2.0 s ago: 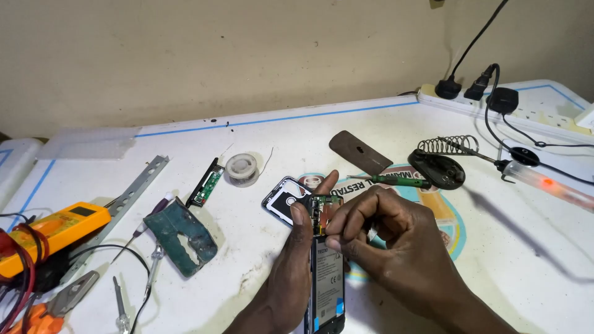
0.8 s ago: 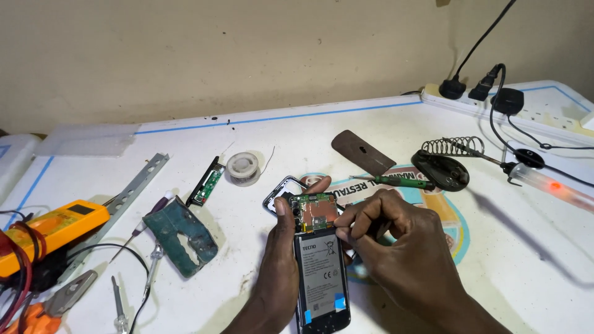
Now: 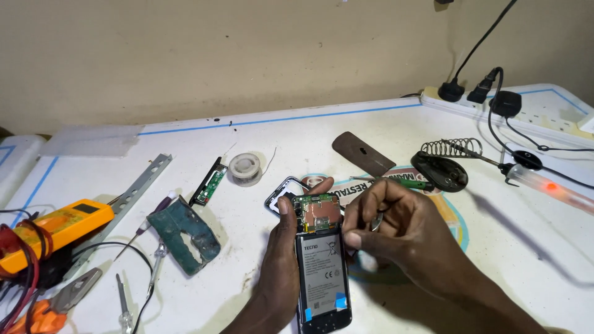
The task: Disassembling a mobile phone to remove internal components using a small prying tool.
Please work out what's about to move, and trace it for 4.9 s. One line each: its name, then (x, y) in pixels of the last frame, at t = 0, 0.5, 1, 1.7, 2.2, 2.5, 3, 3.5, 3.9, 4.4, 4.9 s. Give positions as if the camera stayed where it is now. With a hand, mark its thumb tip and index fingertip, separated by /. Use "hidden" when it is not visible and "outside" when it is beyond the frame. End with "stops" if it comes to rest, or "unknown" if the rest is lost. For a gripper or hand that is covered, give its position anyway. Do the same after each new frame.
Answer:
opened smartphone with exposed battery: (321, 263) (318, 263) (316, 265) (276, 223) (261, 215) (263, 207) (264, 206) (263, 192) (254, 191) (241, 187) (242, 186)
green-handled screwdriver: (401, 183) (401, 183) (401, 183) (401, 183) (401, 183) (401, 183) (401, 183) (380, 188) (382, 185) (298, 239) (303, 246)
left hand: (281, 200)/(330, 180) (277, 199)/(328, 182) (277, 197)/(332, 191) (291, 206)/(302, 175) (275, 211)/(298, 192) (282, 201)/(278, 180) (277, 192)/(280, 172) (286, 194)/(283, 176) (269, 184)/(273, 150) (235, 170)/(263, 141) (240, 169)/(262, 140)
right hand: (346, 239)/(372, 221) (334, 239)/(337, 229) (317, 262)/(308, 222) (333, 225)/(327, 232) (369, 247)/(314, 205) (336, 226)/(308, 192) (335, 225)/(319, 219) (380, 198)/(370, 178) (409, 202)/(392, 182) (324, 249)/(313, 224) (320, 249)/(313, 236)

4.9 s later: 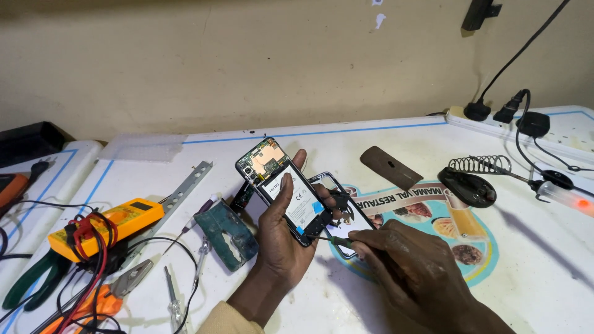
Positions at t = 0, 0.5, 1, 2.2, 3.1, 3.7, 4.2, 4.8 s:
opened smartphone with exposed battery: (284, 192) (288, 187) (294, 187) (294, 188) (292, 187) (297, 187) (280, 192) (280, 192)
green-handled screwdriver: (351, 244) (350, 237) (361, 230) (362, 236) (402, 207) (409, 202) (362, 238) (359, 238)
left hand: (286, 176)/(302, 151) (297, 179)/(305, 150) (303, 179)/(309, 151) (302, 180)/(306, 153) (334, 204)/(329, 188) (336, 196)/(332, 183) (293, 174)/(315, 175) (293, 172)/(316, 174)
right hand: (360, 251)/(353, 239) (363, 245)/(347, 235) (363, 244)/(349, 212) (368, 228)/(368, 240) (404, 211)/(406, 206) (414, 202)/(415, 201) (365, 243)/(366, 231) (360, 245)/(359, 232)

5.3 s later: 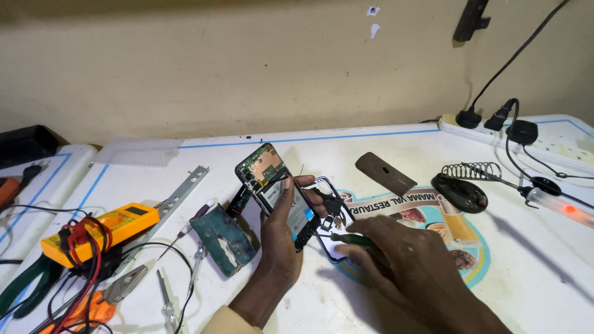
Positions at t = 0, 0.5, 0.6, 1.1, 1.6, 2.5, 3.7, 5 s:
opened smartphone with exposed battery: (278, 196) (280, 195) (281, 194) (281, 196) (279, 195) (300, 190) (275, 195) (282, 194)
green-handled screwdriver: (353, 239) (354, 233) (354, 233) (356, 234) (359, 232) (402, 201) (355, 234) (358, 227)
left hand: (287, 180)/(310, 180) (292, 181)/(312, 181) (292, 179)/(313, 180) (292, 181)/(313, 181) (290, 180)/(311, 180) (339, 211)/(335, 203) (292, 179)/(311, 179) (296, 181)/(315, 180)
right hand: (340, 252)/(350, 231) (368, 246)/(342, 231) (357, 251)/(339, 227) (359, 247)/(347, 228) (359, 238)/(356, 228) (410, 200)/(409, 201) (354, 244)/(350, 229) (352, 240)/(356, 221)

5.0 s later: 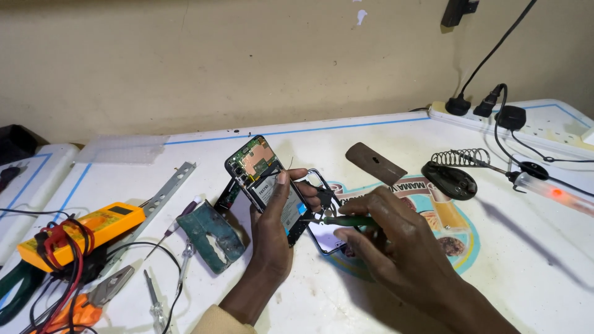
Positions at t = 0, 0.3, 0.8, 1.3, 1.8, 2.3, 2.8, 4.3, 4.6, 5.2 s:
opened smartphone with exposed battery: (268, 189) (269, 189) (271, 190) (271, 190) (285, 186) (259, 191) (260, 191) (271, 190) stops
green-handled screwdriver: (346, 221) (345, 222) (347, 222) (365, 204) (386, 190) (339, 238) (337, 236) (342, 231) (342, 230) (356, 220)
left hand: (283, 175)/(302, 174) (284, 175)/(302, 175) (286, 175)/(304, 175) (308, 192)/(305, 180) (327, 207)/(321, 182) (272, 172)/(293, 170) (269, 171)/(295, 170) (277, 179)/(301, 176) stops
right hand: (341, 234)/(345, 214) (352, 221)/(348, 225) (349, 224)/(344, 211) (376, 204)/(371, 202) (397, 188)/(394, 188) (339, 246)/(338, 230) (337, 245)/(334, 231) (343, 244)/(335, 222) (338, 242)/(338, 219) (360, 224)/(354, 213)

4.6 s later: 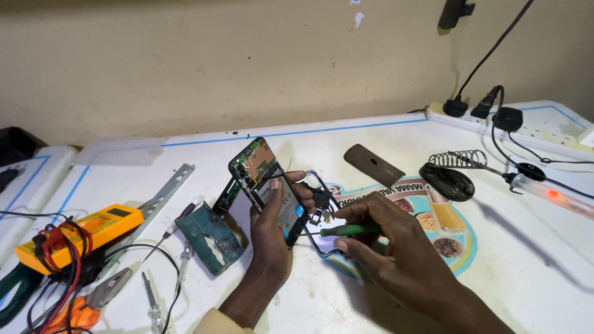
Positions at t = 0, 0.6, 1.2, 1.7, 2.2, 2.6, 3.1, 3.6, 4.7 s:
green-handled screwdriver: (341, 230) (354, 220) (377, 199) (348, 227) (332, 245) stops
left hand: (276, 180)/(299, 177) (276, 178)/(297, 175) (320, 199)/(314, 183) (281, 177)/(292, 173) (275, 174)/(292, 173) (279, 175)/(294, 175) (280, 175)/(293, 175) (280, 175)/(293, 175) (269, 173)/(293, 176)
right hand: (336, 243)/(337, 220) (358, 225)/(352, 213) (384, 199)/(381, 196) (349, 236)/(347, 222) (331, 253)/(329, 237) (329, 256)/(323, 243) (332, 253)/(328, 240) stops

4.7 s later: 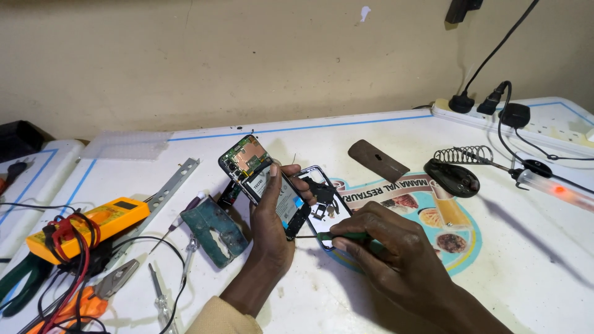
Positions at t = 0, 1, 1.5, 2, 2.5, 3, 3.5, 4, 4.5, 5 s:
opened smartphone with exposed battery: (265, 186) (269, 185) (268, 185) (268, 185) (267, 186) (275, 183) (288, 183) (262, 191) stops
green-handled screwdriver: (339, 237) (339, 234) (341, 235) (341, 232) (343, 233) (384, 202) (393, 190) (357, 221) (348, 228) (351, 225)
left hand: (274, 168)/(297, 171) (279, 170)/(298, 172) (282, 170)/(299, 172) (282, 171)/(299, 172) (280, 171)/(299, 172) (318, 194)/(308, 178) (324, 197)/(321, 182) (286, 172)/(296, 174) stops
right hand: (338, 245)/(332, 232) (336, 247)/(332, 227) (341, 235)/(341, 236) (334, 244)/(343, 224) (346, 240)/(342, 234) (377, 207)/(381, 200) (394, 193)/(404, 188) (357, 226)/(355, 215) (348, 237)/(346, 221) (351, 232)/(348, 218)

